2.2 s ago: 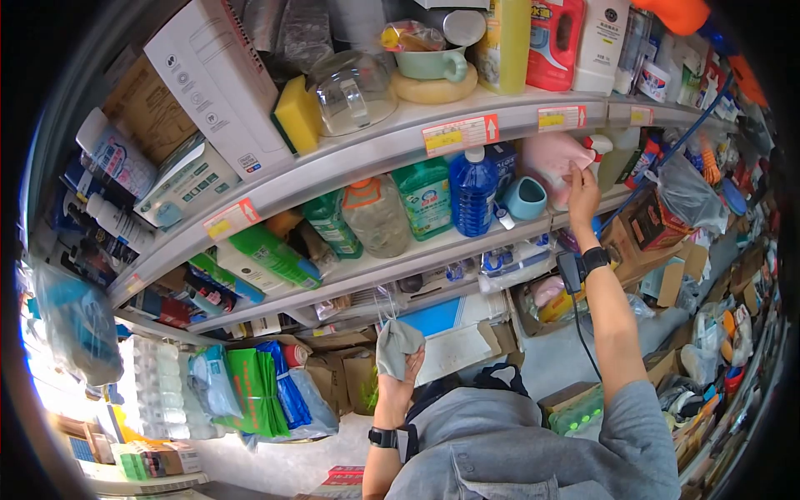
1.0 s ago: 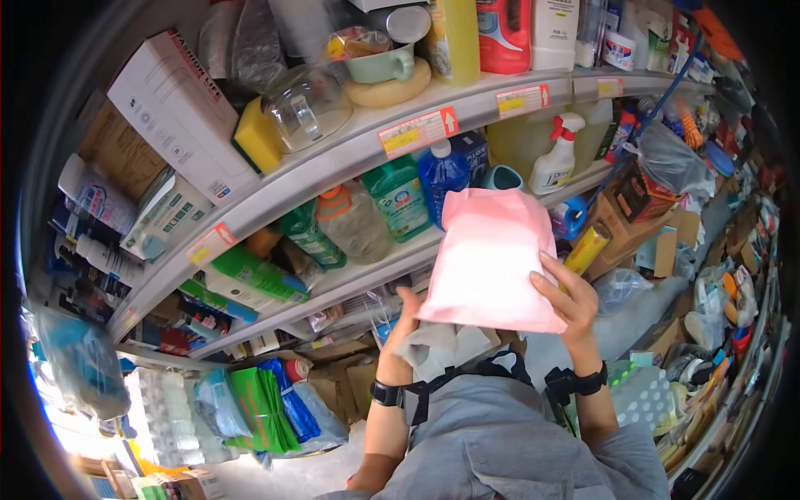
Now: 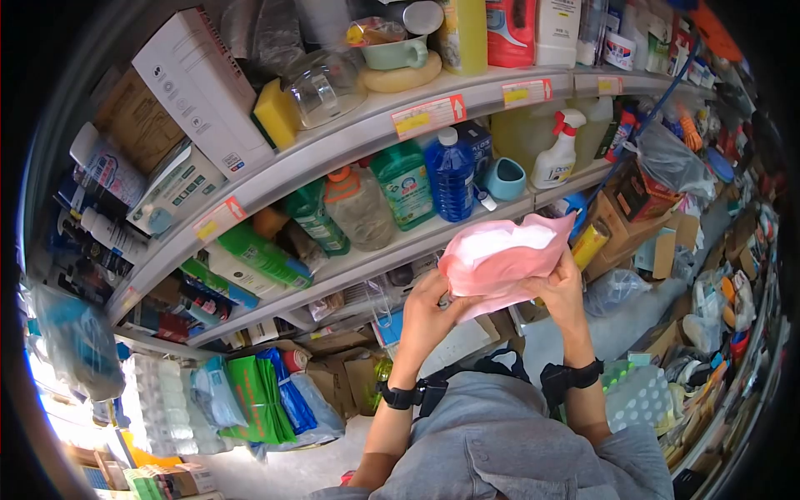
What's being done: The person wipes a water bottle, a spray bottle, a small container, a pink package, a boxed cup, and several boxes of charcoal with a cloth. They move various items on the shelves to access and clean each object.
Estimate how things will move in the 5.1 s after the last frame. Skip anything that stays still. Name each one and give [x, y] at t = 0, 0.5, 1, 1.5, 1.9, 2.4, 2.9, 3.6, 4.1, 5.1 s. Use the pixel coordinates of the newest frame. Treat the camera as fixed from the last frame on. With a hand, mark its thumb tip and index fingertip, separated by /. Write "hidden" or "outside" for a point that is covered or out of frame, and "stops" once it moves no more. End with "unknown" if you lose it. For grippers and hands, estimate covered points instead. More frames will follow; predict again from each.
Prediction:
grey cleaning cloth: [445, 301] [466, 304] [482, 319] [477, 309] [477, 307] [417, 289] [460, 315] [444, 358] [487, 361] [534, 349]
pink soft package: [505, 261] [538, 204] [526, 221] [521, 223] [520, 223] [501, 243] [507, 243] [479, 325] [519, 315] [575, 288]
left hand: [475, 300]/[462, 285] [485, 291]/[481, 280] [495, 268]/[496, 264] [491, 258]/[497, 254] [488, 258]/[495, 252] [447, 245]/[457, 248] [473, 291]/[469, 271] [461, 327]/[457, 330] [509, 338]/[503, 338] [546, 324]/[542, 330]
right hand: [518, 283]/[535, 236] [543, 236]/[570, 206] [560, 229]/[558, 211] unknown

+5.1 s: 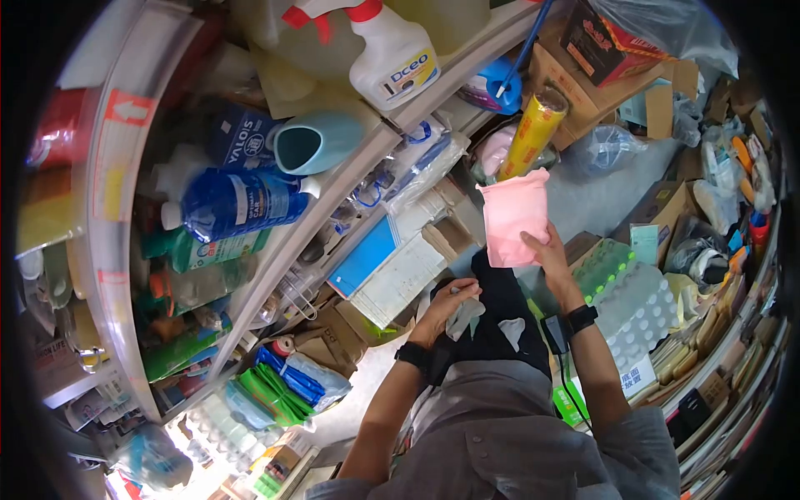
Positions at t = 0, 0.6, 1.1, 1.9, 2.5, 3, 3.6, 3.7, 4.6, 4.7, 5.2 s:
grey cleaning cloth: [464, 317] [472, 294] [456, 293] [430, 260] [339, 306] [317, 333] [310, 341] stops
pink soft package: [515, 219] [482, 110] [452, 119] [459, 119] stops
left hand: [475, 284]/[477, 281] [476, 259]/[477, 260] [455, 262]/[457, 261] [395, 238]/[406, 227] [311, 310]/[313, 285] [291, 338]/[293, 315] [287, 347]/[289, 324] stops
right hand: [524, 234]/[533, 217] [490, 130]/[499, 103] [445, 116]/[450, 96] [429, 261]/[416, 229] [264, 335]/[232, 305] unknown

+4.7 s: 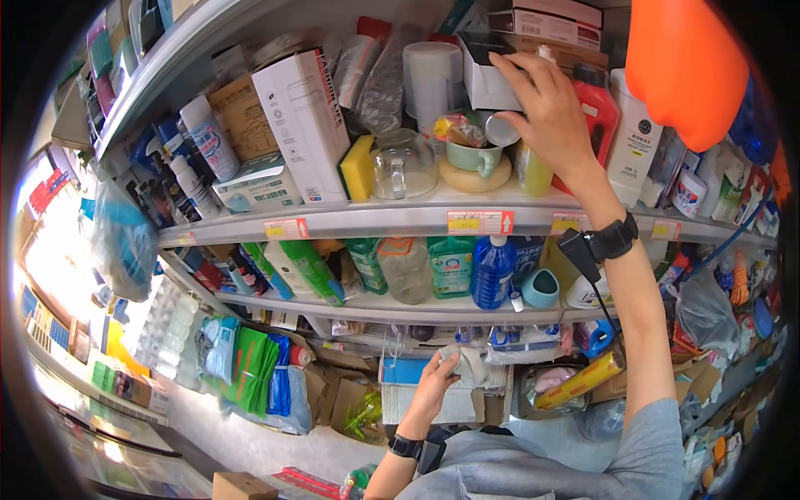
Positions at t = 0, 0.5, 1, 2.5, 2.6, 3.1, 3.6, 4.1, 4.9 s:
grey cleaning cloth: [469, 364] [469, 366] [468, 368] [494, 382] [500, 377] [511, 376] [522, 336] [570, 371] [519, 385]
black and white vacuum cup box: [490, 72] [494, 44] [491, 58] [507, 276] [509, 278] [524, 285] [578, 310] [616, 314] [676, 319]
left hand: [454, 355]/[456, 348] [454, 356]/[457, 349] [453, 357]/[457, 350] [522, 343]/[507, 296] [525, 340]/[507, 297] [541, 354]/[517, 302] [513, 306]/[504, 289] [579, 375]/[603, 342] [529, 359]/[526, 366]
right hand: [508, 110]/[497, 56] [507, 70]/[498, 20] [505, 84]/[498, 30] [547, 381]/[545, 384] [552, 372]/[548, 376] [580, 352]/[586, 303] [605, 341]/[571, 332] [618, 354]/[602, 338] [666, 362]/[659, 342]

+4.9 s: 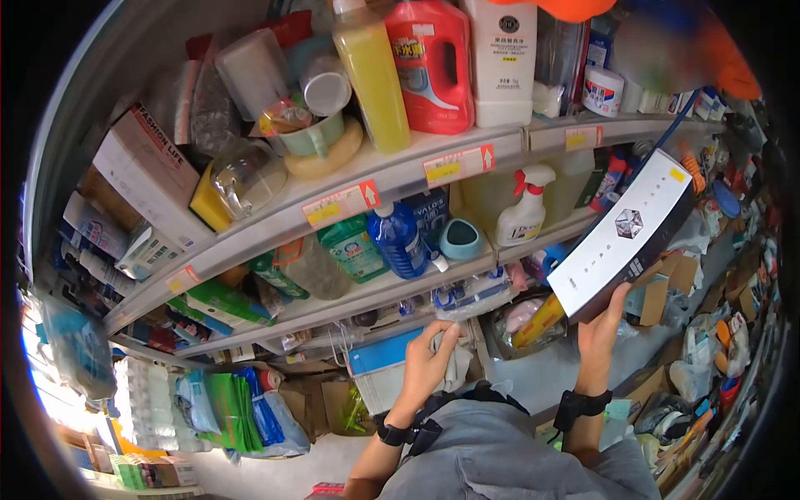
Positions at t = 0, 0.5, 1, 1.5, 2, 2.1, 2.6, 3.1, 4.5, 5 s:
grey cleaning cloth: [455, 360] [466, 367] [439, 386] [416, 394] [391, 401] [389, 401] [366, 399] [297, 351] [329, 399] [349, 410]
black and white vacuum cup box: [625, 235] [576, 280] [448, 332] [436, 383] [398, 360] [385, 359] [375, 350] [265, 293] [295, 340] [340, 343]
left hand: [456, 329]/[458, 336] [478, 344]/[472, 329] [454, 369]/[437, 337] [430, 400]/[416, 369] [407, 386]/[385, 363] [395, 381]/[382, 365] [378, 385]/[348, 346] [287, 331]/[273, 321] [322, 367]/[304, 351] [350, 374]/[339, 360]
right hand: [626, 288]/[613, 264] [553, 321]/[565, 294] [471, 375]/[475, 327] [447, 400]/[437, 354] [415, 388]/[413, 337] [413, 393]/[407, 343] [392, 389]/[396, 344] [295, 331]/[296, 286] [329, 376]/[324, 338] [378, 396]/[381, 343]

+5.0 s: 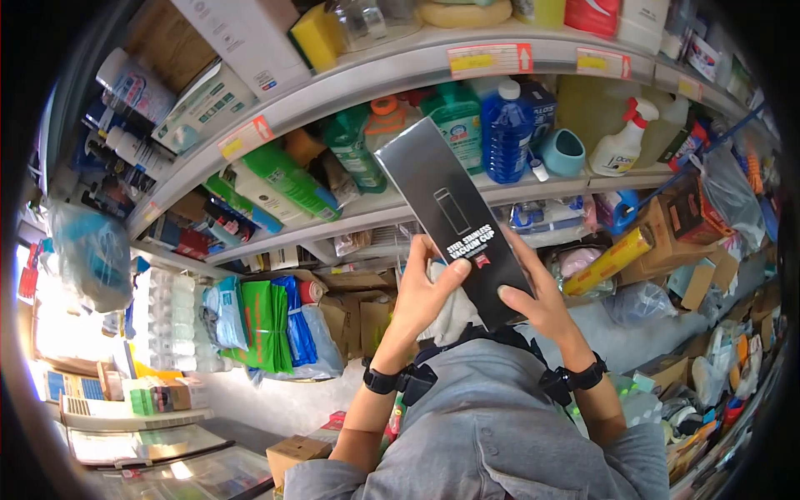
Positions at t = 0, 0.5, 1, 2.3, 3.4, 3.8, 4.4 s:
grey cleaning cloth: [451, 312] [510, 308] [491, 317] [485, 309] [502, 285] [501, 289] [471, 300]
black and white vacuum cup box: [456, 222] [597, 199] [573, 121] [559, 114] [597, 220] [534, 224] hidden
left hand: [465, 263]/[446, 247] [530, 277]/[524, 256] [504, 279]/[498, 263] [488, 273]/[484, 262] [515, 253]/[509, 228] [526, 269]/[504, 204] [482, 262]/[472, 217]
right hand: [501, 292]/[504, 229] [639, 256]/[621, 238] [610, 125]/[587, 124] [586, 106]/[578, 107] [637, 265]/[621, 245] [572, 297]/[576, 244] unknown

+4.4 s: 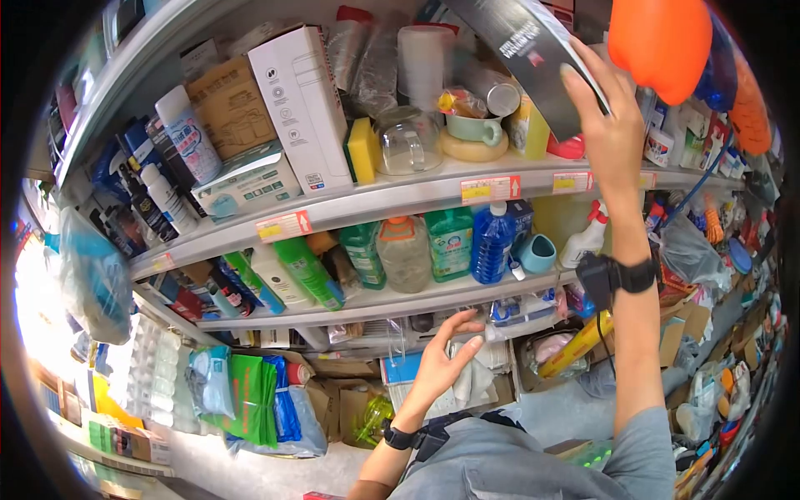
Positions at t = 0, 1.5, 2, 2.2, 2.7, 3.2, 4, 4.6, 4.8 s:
grey cleaning cloth: [471, 374] [447, 369] [441, 348] [452, 338] [535, 301] [550, 173] [474, 197] [610, 188] [647, 188]
black and white vacuum cup box: [531, 52] [456, 20] [488, 50] stops
left hand: [480, 344]/[471, 312] [449, 339]/[448, 321] [415, 318]/[425, 306] [426, 311]/[441, 298] [513, 302]/[521, 281] [531, 205]/[562, 178] [462, 221]/[481, 203] [600, 211]/[617, 196] [641, 192]/[649, 167]
right hand: [569, 76]/[575, 45] [454, 44]/[476, 17] [433, 313]/[426, 278] [447, 359]/[443, 332] [553, 339]/[564, 314] [620, 360]/[625, 346] [641, 368]/[645, 355] [635, 376]/[638, 364] [641, 386]/[643, 375]

